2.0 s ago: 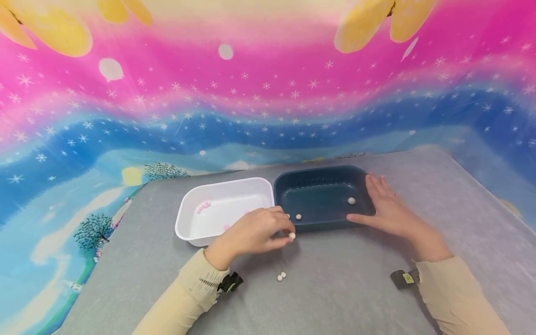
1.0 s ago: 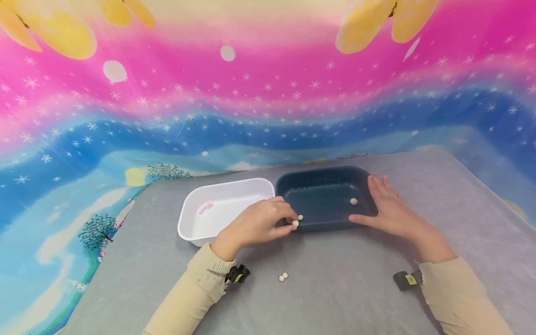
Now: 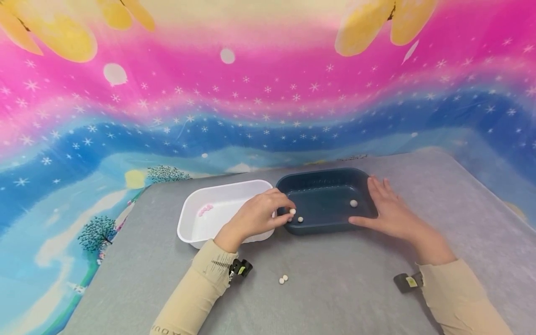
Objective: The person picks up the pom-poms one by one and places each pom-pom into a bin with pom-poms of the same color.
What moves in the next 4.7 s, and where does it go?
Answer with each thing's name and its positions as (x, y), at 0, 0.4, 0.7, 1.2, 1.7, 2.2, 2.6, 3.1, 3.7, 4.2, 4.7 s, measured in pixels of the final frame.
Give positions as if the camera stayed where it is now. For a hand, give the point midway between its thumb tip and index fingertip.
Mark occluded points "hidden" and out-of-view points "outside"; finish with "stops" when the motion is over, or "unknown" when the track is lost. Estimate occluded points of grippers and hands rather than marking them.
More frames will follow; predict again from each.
small white pom-pom: (292, 211) (292, 209) (290, 208) (293, 223) stops
left hand: (296, 214) (296, 212) (295, 210) (295, 209) (292, 210) (290, 211) (287, 214) (286, 216) (284, 220) (284, 224) (285, 230)

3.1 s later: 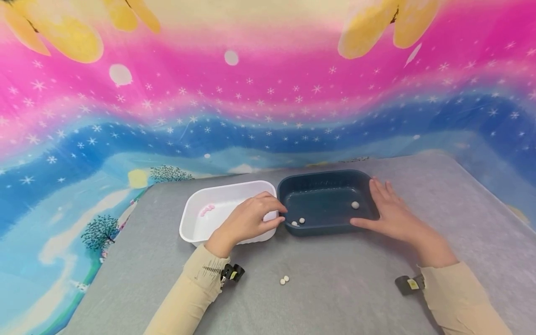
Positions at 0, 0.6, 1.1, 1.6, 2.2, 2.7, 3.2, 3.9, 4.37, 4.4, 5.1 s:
left hand: (288, 217) (286, 221) (285, 225) (286, 231) (286, 240) (286, 250) (290, 259) (293, 269) (292, 275) (291, 276) (291, 281)

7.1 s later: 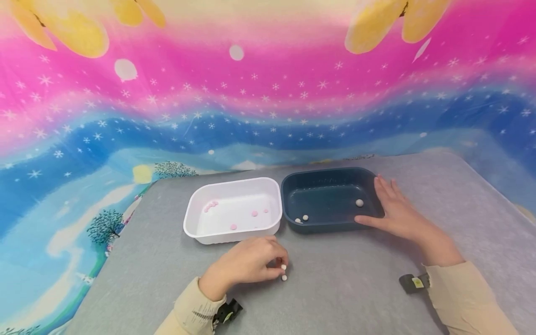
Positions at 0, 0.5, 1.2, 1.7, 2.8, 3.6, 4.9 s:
small white pom-pom: (284, 267) (279, 261) (280, 255) (285, 247) (294, 227) (297, 213) (295, 201)
left hand: (286, 274) (280, 266) (280, 260) (286, 252) (298, 231) (301, 219) (300, 208)

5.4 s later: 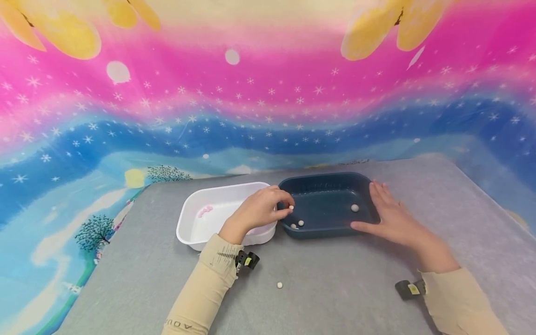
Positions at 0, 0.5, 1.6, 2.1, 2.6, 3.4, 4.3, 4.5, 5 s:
small white pom-pom: (291, 207) (303, 202) stops
left hand: (295, 210) (295, 209) (286, 214) (285, 218) (282, 227) (279, 238) (279, 250) (280, 254) (282, 265)

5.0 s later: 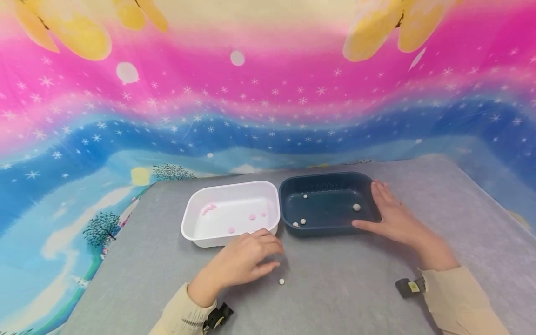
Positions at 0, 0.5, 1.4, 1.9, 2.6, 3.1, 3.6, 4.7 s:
small white pom-pom: (281, 281) (281, 281) (281, 281) (281, 281) (281, 282) (281, 281) (277, 277) (268, 265)
left hand: (284, 262) (284, 266) (288, 282) (286, 286) (284, 288) (283, 285) (280, 280) (271, 269)

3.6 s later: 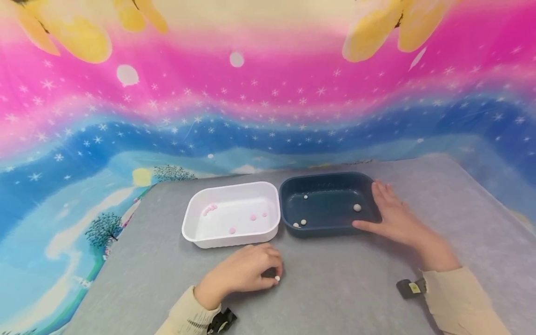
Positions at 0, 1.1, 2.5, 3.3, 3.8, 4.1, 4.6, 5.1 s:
small white pom-pom: (277, 278) (269, 266) (286, 248) (295, 238) (300, 231) (301, 227) (303, 220) (298, 212)
left hand: (280, 281) (271, 270) (289, 251) (298, 240) (304, 234) (304, 230) (306, 223) (303, 215)

